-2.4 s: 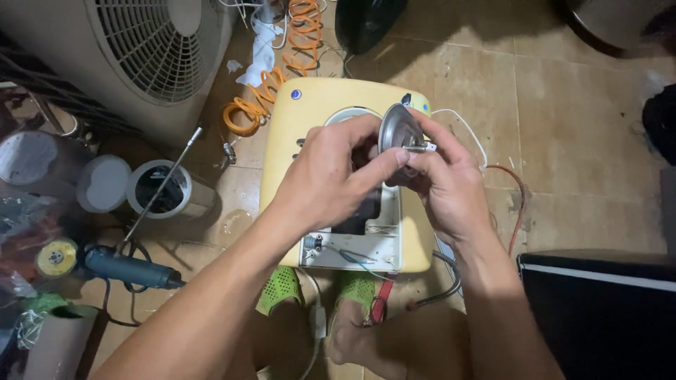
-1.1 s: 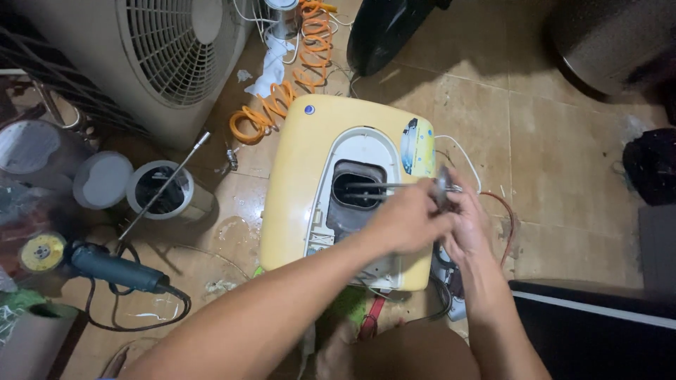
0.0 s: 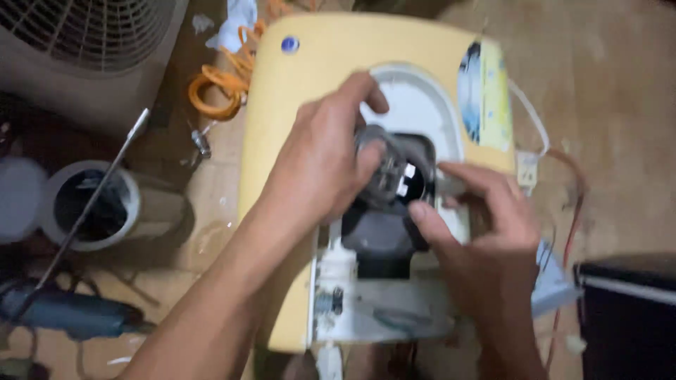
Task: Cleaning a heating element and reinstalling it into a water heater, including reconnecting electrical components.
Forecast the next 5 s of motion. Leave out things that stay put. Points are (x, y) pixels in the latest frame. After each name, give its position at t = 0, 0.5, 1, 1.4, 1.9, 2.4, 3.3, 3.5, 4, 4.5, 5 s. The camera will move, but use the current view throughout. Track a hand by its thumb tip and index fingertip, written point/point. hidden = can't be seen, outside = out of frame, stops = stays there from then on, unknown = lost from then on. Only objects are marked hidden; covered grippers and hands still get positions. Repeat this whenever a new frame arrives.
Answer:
metal heating element with oval flange: (380, 169) (395, 165) (406, 163) (406, 169) (404, 163) (383, 148) (378, 187) (376, 191) (390, 169) (395, 186) (392, 190)
left hand: (373, 152)/(379, 113) (396, 147)/(412, 124) (385, 150)/(394, 129) (387, 159)/(395, 142) (393, 167)/(404, 139) (387, 136)/(379, 113) (365, 182)/(371, 153) (370, 213)/(376, 178) (398, 211)/(414, 188) (379, 175)/(386, 161) (394, 169)/(379, 169)
right hand: (421, 216)/(446, 172) (459, 214)/(473, 190) (461, 219)/(462, 201) (464, 217)/(462, 200) (464, 215)/(462, 203) (467, 218)/(464, 205) (382, 256)/(401, 196) (395, 231)/(392, 186) (399, 218)/(398, 196) (403, 212)/(399, 186) (403, 217)/(401, 190)

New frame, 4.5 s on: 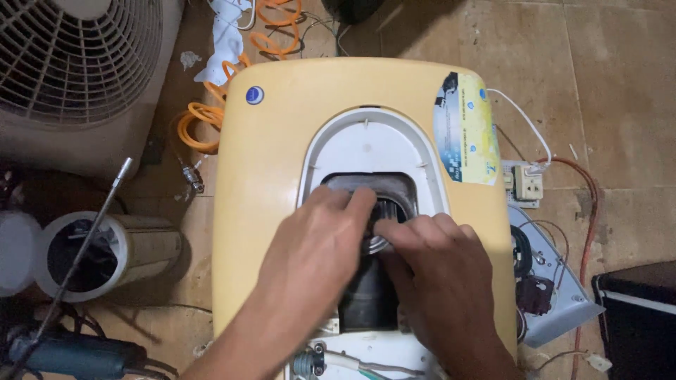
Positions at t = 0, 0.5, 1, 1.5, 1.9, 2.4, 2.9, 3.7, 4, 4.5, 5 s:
metal heating element with oval flange: (374, 232) (372, 237) (375, 237) (379, 241) (371, 233) (367, 237) (372, 235) (371, 237) (370, 242) (375, 243) (385, 243)
left hand: (355, 224)/(361, 209) (371, 215)/(357, 215) (381, 212)/(369, 211) (391, 210)/(375, 218) (380, 202)/(373, 205) (378, 208)/(363, 214) (374, 207)/(358, 213) (368, 213)/(360, 213) (369, 208)/(353, 217) (366, 209)/(355, 215) (383, 204)/(365, 208)
right hand: (387, 256)/(380, 231) (387, 263)/(381, 236) (376, 263)/(385, 235) (376, 272)/(384, 237) (386, 261)/(387, 231) (385, 265)/(375, 232) (396, 268)/(384, 221) (388, 255)/(382, 227) (372, 280)/(381, 233) (375, 280)/(384, 230) (376, 272)/(385, 243)

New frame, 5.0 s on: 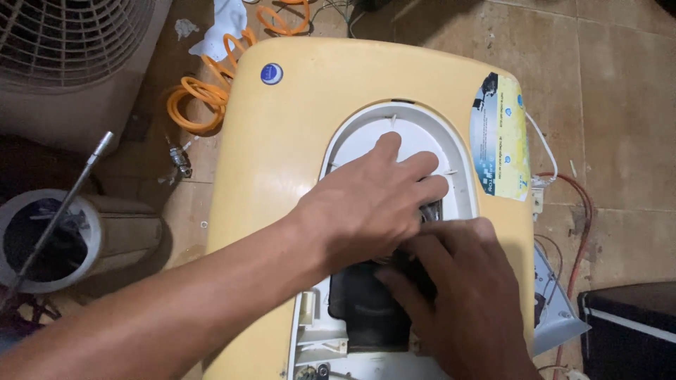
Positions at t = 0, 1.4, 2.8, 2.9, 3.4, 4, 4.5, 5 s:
metal heating element with oval flange: (399, 251) (408, 224) (397, 226) (397, 226) (381, 224) (388, 226) (388, 227) (373, 221)
left hand: (401, 210)/(380, 212) (384, 233)/(376, 229) (396, 218)/(386, 211) (397, 220)/(386, 212) (362, 250)/(373, 225) (364, 251)/(362, 241) (379, 238)/(361, 236) (351, 214)/(334, 220)
right hand: (387, 282)/(401, 252) (375, 289)/(401, 231) (401, 233)/(402, 213) (403, 236)/(404, 219) (385, 242)/(400, 238) (398, 242)/(405, 231) (397, 247)/(408, 240) (490, 249)/(492, 254)

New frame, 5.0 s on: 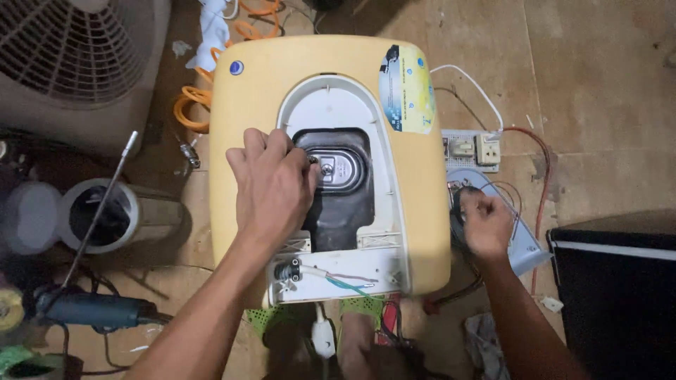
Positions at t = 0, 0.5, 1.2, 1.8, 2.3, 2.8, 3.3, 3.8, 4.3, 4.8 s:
metal heating element with oval flange: (333, 169) (331, 177) (324, 183) (326, 181) (330, 182) (328, 183) (325, 186) (322, 186) (318, 184) (314, 182)
black oval rubber gasket: (465, 210) (488, 212) (308, 236) (244, 227) (235, 201) (191, 222) (250, 214) (261, 210) (193, 203) (136, 189)
left hand: (314, 166)/(303, 172) (315, 174)/(302, 181) (314, 177)/(299, 176) (305, 170)/(301, 178) (316, 174)/(304, 179) (306, 170)/(299, 184) (302, 171)/(298, 186) (301, 173)/(301, 186) (307, 217)/(308, 206) (299, 210)/(294, 216)
right hand: (468, 199)/(473, 204) (477, 230)/(492, 225) (411, 187)/(419, 149) (372, 213)/(369, 175) (380, 175)/(363, 159) (325, 185)/(339, 178) (345, 183)/(342, 174) (346, 178)/(346, 173) (338, 185)/(346, 181) (328, 179)/(340, 175)

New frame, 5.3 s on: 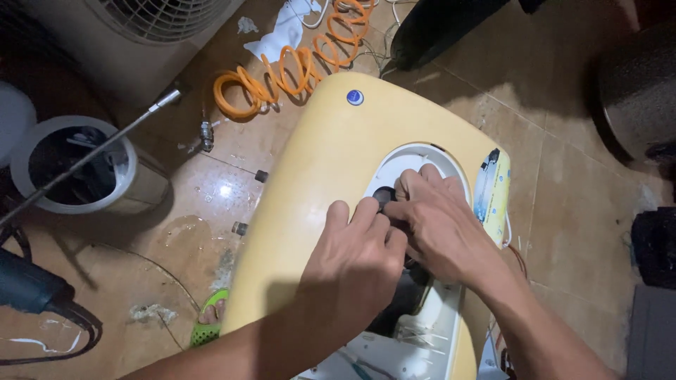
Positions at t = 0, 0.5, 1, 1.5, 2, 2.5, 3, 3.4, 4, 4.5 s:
metal heating element with oval flange: (382, 231) (380, 228) (391, 234) (389, 249) (400, 238) (405, 242) (403, 250) (410, 250) stops
black oval rubber gasket: (407, 259) (399, 234) (419, 226) (423, 238) (428, 232) (421, 245) (415, 255) (419, 251) (422, 253) (426, 253)
left hand: (390, 245)/(389, 247) (388, 284)/(385, 261) (379, 305)/(380, 262) (386, 312)/(389, 271) (388, 238)/(373, 240) (387, 231)/(377, 231) (382, 243)/(371, 234) (391, 236)/(383, 231) (391, 232)/(383, 235) (393, 228)/(388, 232)
right hand: (395, 232)/(400, 234) (391, 233)/(396, 234) (401, 243)/(408, 248) (397, 238)/(404, 246) (396, 243)/(406, 250) (400, 294)/(414, 253) (400, 280)/(406, 239) (394, 295)/(410, 261) (386, 310)/(392, 280) (388, 320)/(395, 278)

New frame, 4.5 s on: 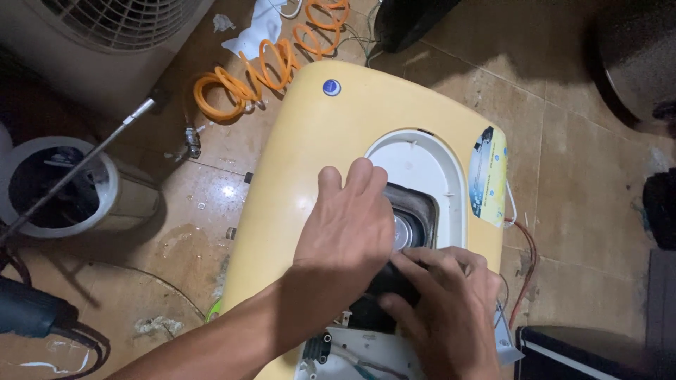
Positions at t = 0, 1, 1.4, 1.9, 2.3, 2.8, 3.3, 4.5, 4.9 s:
metal heating element with oval flange: (399, 231) (392, 223) (385, 221) (390, 220) (400, 224) (406, 224) (399, 229) (402, 229) (403, 224)
black oval rubber gasket: (408, 232) (411, 212) (411, 212) (411, 212) (411, 212) (414, 225) (421, 226) stops
left hand: (375, 209)/(370, 214) (393, 227)/(376, 225) (347, 217)/(357, 203) (381, 228)/(373, 227) (387, 222)/(381, 225) (395, 218)/(385, 223) (392, 225)/(381, 224) (391, 231)/(386, 228) (397, 235)/(393, 224)
right hand: (382, 306)/(386, 262) (391, 230)/(402, 235) (391, 229)/(400, 233) (390, 229)/(400, 236) (396, 237)/(405, 237) (396, 282)/(413, 237) (379, 261)/(399, 209) (411, 247)/(414, 223) (400, 229)/(406, 232)

